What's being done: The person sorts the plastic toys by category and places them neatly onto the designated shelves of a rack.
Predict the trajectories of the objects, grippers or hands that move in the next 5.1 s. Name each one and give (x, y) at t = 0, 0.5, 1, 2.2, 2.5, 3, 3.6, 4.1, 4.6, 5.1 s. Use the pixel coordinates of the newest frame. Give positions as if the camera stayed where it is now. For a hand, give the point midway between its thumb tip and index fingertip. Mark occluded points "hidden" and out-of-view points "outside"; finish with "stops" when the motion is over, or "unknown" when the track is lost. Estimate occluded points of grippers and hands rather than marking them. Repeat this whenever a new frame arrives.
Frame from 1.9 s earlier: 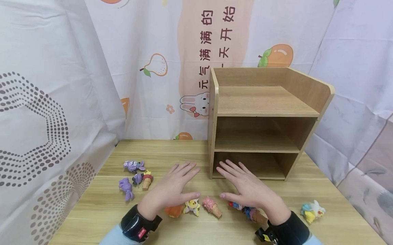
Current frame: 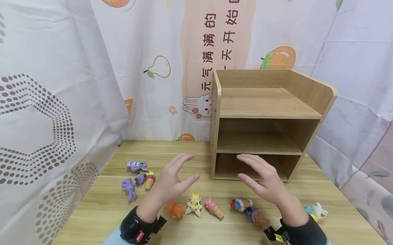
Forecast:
wooden three-tier rack: (263, 125) (263, 125) (263, 125) (263, 125) (263, 125) (263, 125) (263, 125) (263, 125) (254, 124) (247, 124)
left hand: (200, 167) (208, 161) (212, 154) (220, 142) (220, 139) (221, 134) (220, 134) (220, 134) (211, 134) (205, 135)
right hand: (244, 169) (259, 156) (278, 150) (310, 144) (319, 144) (316, 144) (304, 144) (304, 144) (295, 144) (287, 145)

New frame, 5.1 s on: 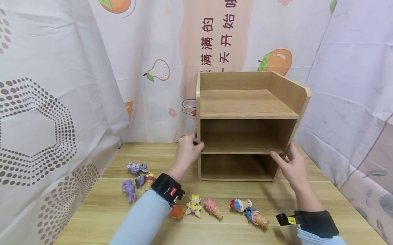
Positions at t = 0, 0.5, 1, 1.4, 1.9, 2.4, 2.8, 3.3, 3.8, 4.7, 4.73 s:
wooden three-tier rack: (245, 125) (235, 125) (225, 125) (218, 125) (212, 125) stops
left hand: (203, 136) (195, 139) (185, 140) (178, 140) (173, 141) (170, 141) (170, 140) (170, 140) (168, 144) stops
right hand: (284, 144) (276, 147) (267, 151) (260, 151) (254, 150) (251, 151) (252, 150) (252, 151) (252, 152) stops

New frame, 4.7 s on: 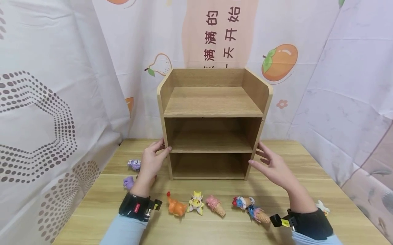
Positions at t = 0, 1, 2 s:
right hand: (259, 152) (288, 169) (306, 186)

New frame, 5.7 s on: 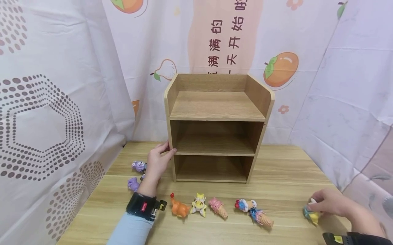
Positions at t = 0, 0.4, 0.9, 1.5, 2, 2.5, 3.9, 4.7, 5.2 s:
white, yellow and teal toy figure: (313, 212) (306, 200) (297, 185) (282, 175) (271, 174) (260, 176) (239, 177) (232, 173) (230, 171)
right hand: (315, 209) (309, 194) (299, 182) (286, 172) (274, 172) (263, 174) (240, 176) (234, 173) (233, 172)

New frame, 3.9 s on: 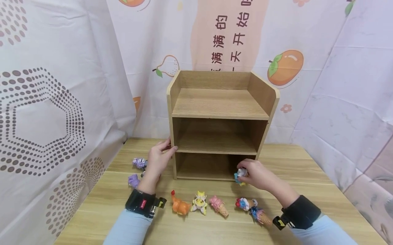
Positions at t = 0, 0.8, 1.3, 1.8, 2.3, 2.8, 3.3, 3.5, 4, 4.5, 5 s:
white, yellow and teal toy figure: (241, 176) (234, 172) (232, 169) (230, 168) (230, 170) (231, 169) (232, 168) stops
right hand: (242, 175) (236, 172) (235, 171) (233, 170) (234, 170) (235, 168) (238, 170) (239, 169) stops

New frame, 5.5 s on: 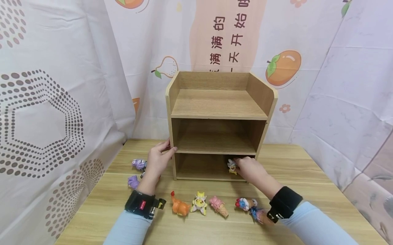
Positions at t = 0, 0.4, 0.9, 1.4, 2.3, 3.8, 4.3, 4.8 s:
right hand: (240, 169) (239, 167) (239, 170) (234, 172) (215, 196) (201, 210) (200, 209) (200, 206)

